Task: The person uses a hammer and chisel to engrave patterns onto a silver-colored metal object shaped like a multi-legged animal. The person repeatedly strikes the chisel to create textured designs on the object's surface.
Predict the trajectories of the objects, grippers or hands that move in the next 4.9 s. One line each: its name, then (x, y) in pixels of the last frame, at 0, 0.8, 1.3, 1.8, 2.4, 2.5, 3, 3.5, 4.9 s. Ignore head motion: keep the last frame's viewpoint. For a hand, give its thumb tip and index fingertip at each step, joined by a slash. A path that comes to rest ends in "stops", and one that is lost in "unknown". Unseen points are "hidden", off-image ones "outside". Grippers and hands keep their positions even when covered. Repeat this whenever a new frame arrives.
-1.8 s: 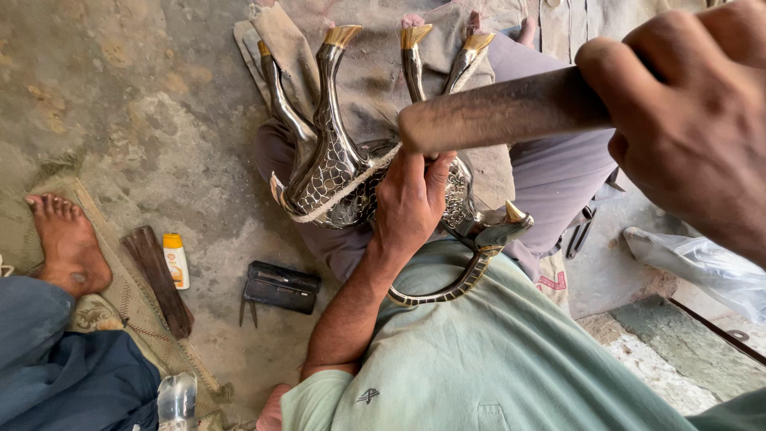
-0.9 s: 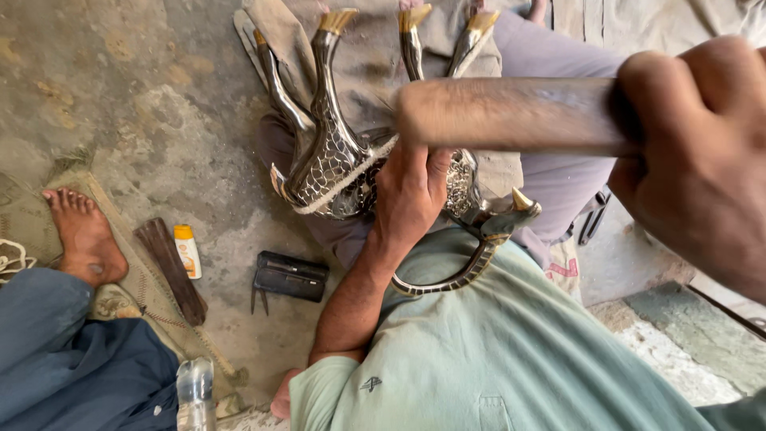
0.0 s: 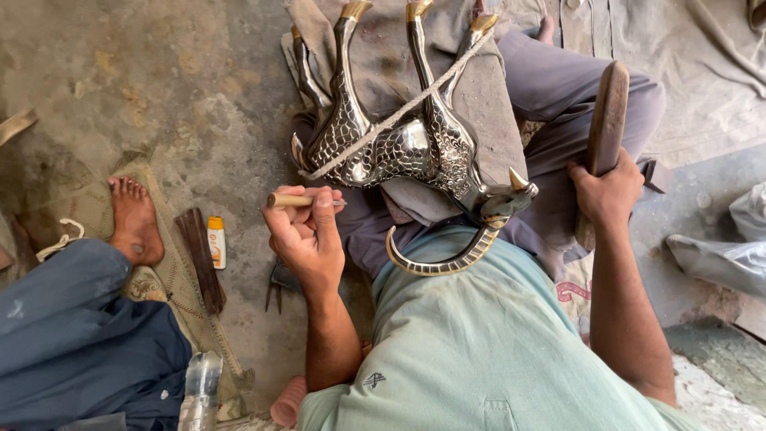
flat wooden mallet stick: (603, 150) (602, 158) (618, 120) (601, 70) (559, 71) (539, 37) (562, 70) (641, 110) (616, 40)
small engraving chisel: (305, 201) (354, 184) (455, 130) (463, 131) (443, 131) (442, 126) (444, 152) (404, 117) (482, 95)
left hand: (323, 193)/(303, 191) (382, 192)/(361, 179) (461, 151)/(457, 108) (458, 146)/(465, 113) (455, 142)/(440, 120) (454, 141)/(442, 116) (455, 162)/(445, 145) (424, 126)/(406, 99) (487, 122)/(481, 79)
right hand: (571, 162)/(597, 154) (571, 173)/(597, 168) (574, 159)/(605, 138) (580, 91)/(601, 73) (576, 67)/(574, 45) (551, 64)/(568, 28) (570, 88)/(574, 53) (603, 142)/(644, 130) (664, 72)/(653, 5)

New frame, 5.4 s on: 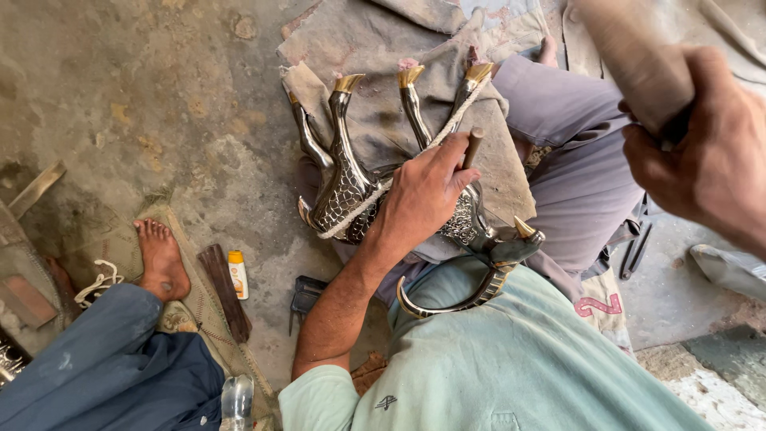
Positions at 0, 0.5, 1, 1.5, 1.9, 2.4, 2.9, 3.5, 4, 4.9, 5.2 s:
flat wooden mallet stick: (646, 72) (655, 71) (612, 102) (637, 76) (643, 81) (575, 68) (509, 124) (499, 131) (500, 130) (627, 133) (643, 143)
small engraving chisel: (472, 150) (476, 155) (472, 155) (476, 148) (471, 136) (412, 163) hidden hidden hidden (388, 160) (477, 157)
left hand: (479, 175)/(470, 138) (480, 179)/(471, 141) (475, 177)/(469, 139) (475, 174)/(473, 137) (475, 165)/(467, 120) (433, 168)/(412, 147) (447, 173)/(432, 163) (446, 172)/(435, 159) (447, 174)/(436, 161) (410, 165)/(397, 154) (478, 180)/(481, 136)
right hand: (632, 120)/(661, 63) (632, 136)/(660, 86) (643, 129)/(632, 79) (640, 131)/(654, 80) (646, 116)/(642, 76) (582, 140)/(609, 56) (522, 97)/(501, 81) (503, 111)/(494, 97) (515, 116)/(514, 101) (608, 140)/(656, 114) (580, 185)/(611, 179)

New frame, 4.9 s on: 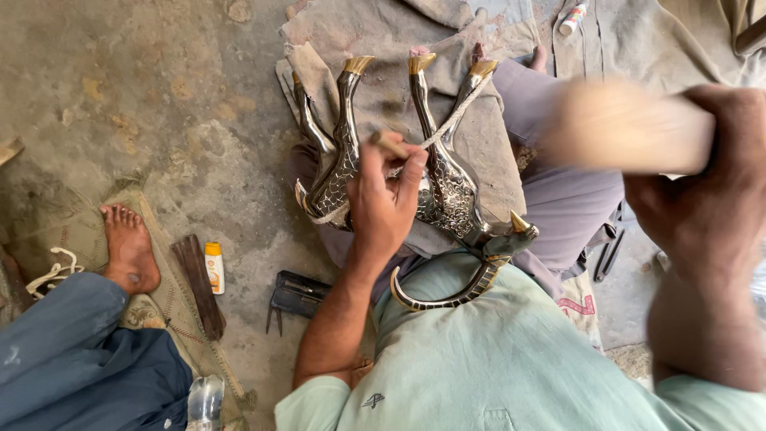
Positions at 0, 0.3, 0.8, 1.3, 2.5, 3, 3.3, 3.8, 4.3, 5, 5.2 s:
flat wooden mallet stick: (634, 128) (638, 146) (666, 151) (575, 167) (674, 164) (570, 187) (666, 160) (589, 183) (605, 170) (604, 145) (542, 142)
small engraving chisel: (395, 147) (482, 150) (495, 164) (501, 170) (511, 176) (507, 177) (508, 161) (479, 143) (316, 227) (416, 210) (419, 208)
left hand: (417, 153)/(404, 142) (482, 173)/(488, 129) (489, 183)/(507, 144) (488, 186)/(519, 148) (490, 189)/(517, 164) (482, 180)/(527, 159) (488, 178)/(512, 148) (462, 155)/(489, 135) (336, 227)/(318, 216) (436, 204)/(421, 199) (438, 205)/(421, 201)
right hand: (616, 134)/(662, 111) (577, 184)/(605, 181) (568, 188)/(602, 177) (573, 196)/(601, 170) (578, 187)/(609, 175) (583, 199)/(596, 203) (588, 196)/(627, 181) (577, 207)/(600, 200) (571, 198)/(593, 191) (571, 187)/(598, 164) (582, 164)/(592, 132)

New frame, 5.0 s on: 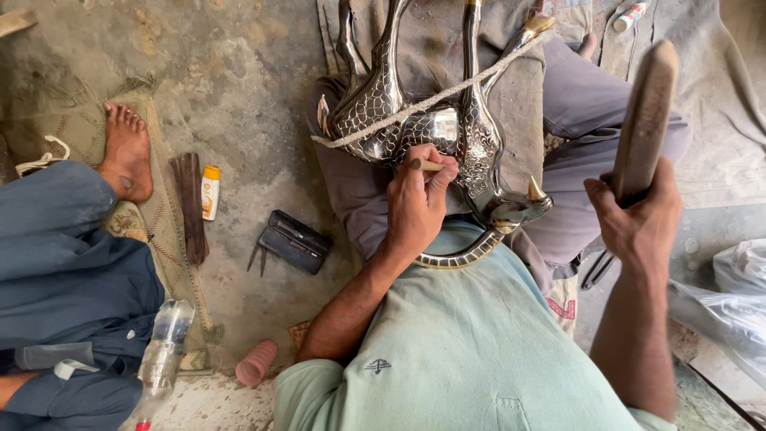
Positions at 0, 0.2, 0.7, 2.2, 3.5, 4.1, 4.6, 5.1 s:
flat wooden mallet stick: (640, 144) (587, 119) (543, 125) (526, 162) (559, 155) (629, 165) (690, 129) (648, 169)
small engraving chisel: (433, 166) (436, 166) (434, 168) hidden (403, 194) (400, 171) (483, 190) (469, 174)
silver horned animal figurine: (425, 132) (425, 132) (425, 132) (425, 132) (425, 132) (425, 121) (464, 133) (447, 141)
left hand: (455, 165)/(441, 156) (457, 166)/(440, 159) (454, 169)/(445, 167) (457, 184)/(452, 175) (422, 181)/(413, 179) (424, 172)/(407, 166) (510, 202)/(496, 186) (486, 186)/(472, 164)
right hand: (594, 181)/(628, 163) (621, 152)/(645, 116) (597, 118)/(581, 99) (558, 140)/(548, 104) (608, 147)/(620, 99) (558, 206)/(576, 184) (624, 132)/(673, 109) (595, 180)/(623, 170)

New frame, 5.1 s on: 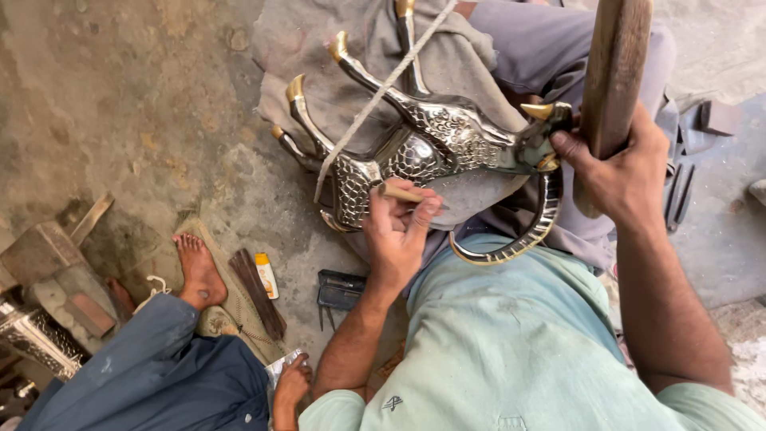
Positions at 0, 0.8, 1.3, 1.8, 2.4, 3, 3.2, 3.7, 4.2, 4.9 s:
flat wooden mallet stick: (610, 96) (601, 152) (578, 142) (573, 135) (572, 131) (578, 140) (552, 169) (583, 136) (580, 146) (584, 150)
small engraving chisel: (412, 196) (450, 156) hidden hidden hidden hidden (443, 159) hidden hidden hidden
silver horned animal figurine: (413, 156) (387, 146) stops
left hand: (430, 201)/(413, 185) (467, 163)/(451, 142) (461, 162)/(450, 140) (464, 158)/(453, 143) (462, 156)/(451, 138) (464, 180)/(447, 150) (466, 161)/(447, 146) (447, 162)/(441, 140) (472, 180)/(449, 147) (465, 181)/(449, 150)
right hand: (555, 136)/(584, 109) (613, 170)/(640, 137) (619, 123)/(609, 116) (616, 113)/(608, 102) (627, 130)/(611, 97) (615, 128)/(614, 97) (571, 134)/(588, 104) (638, 118)/(636, 76) (613, 137)/(619, 113) (631, 125)/(638, 118)

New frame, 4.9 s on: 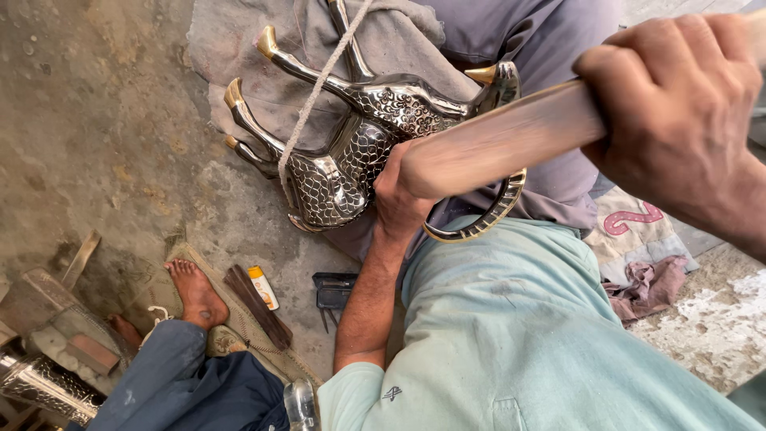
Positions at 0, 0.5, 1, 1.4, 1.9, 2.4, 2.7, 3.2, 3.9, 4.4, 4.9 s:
flat wooden mallet stick: (557, 123) (561, 125) (560, 132) (632, 138) (608, 132) (569, 154) (596, 152) (579, 168) (578, 163) (620, 157) (573, 163)
small engraving chisel: hidden hidden hidden (361, 151) (463, 140) (470, 141) (486, 137) (480, 134) (486, 148) (489, 149) (488, 155)
left hand: (448, 172)/(423, 145) (445, 163)/(429, 140) (443, 160)/(436, 140) (383, 153)/(362, 138) (452, 151)/(465, 115) (455, 148)/(477, 121) (457, 144)/(472, 130) (462, 154)/(478, 126) (461, 165)/(472, 140) (463, 168)/(475, 143) (456, 174)/(472, 149)
right hand: (601, 89)/(605, 81) (588, 90)/(604, 87) (624, 109)/(614, 99) (592, 165)/(642, 149) (579, 176)/(621, 138) (582, 165)/(602, 155) (561, 184)/(595, 167) (557, 200)/(593, 181) (591, 203)/(610, 164) (572, 199)/(614, 157) (576, 201)/(600, 163)

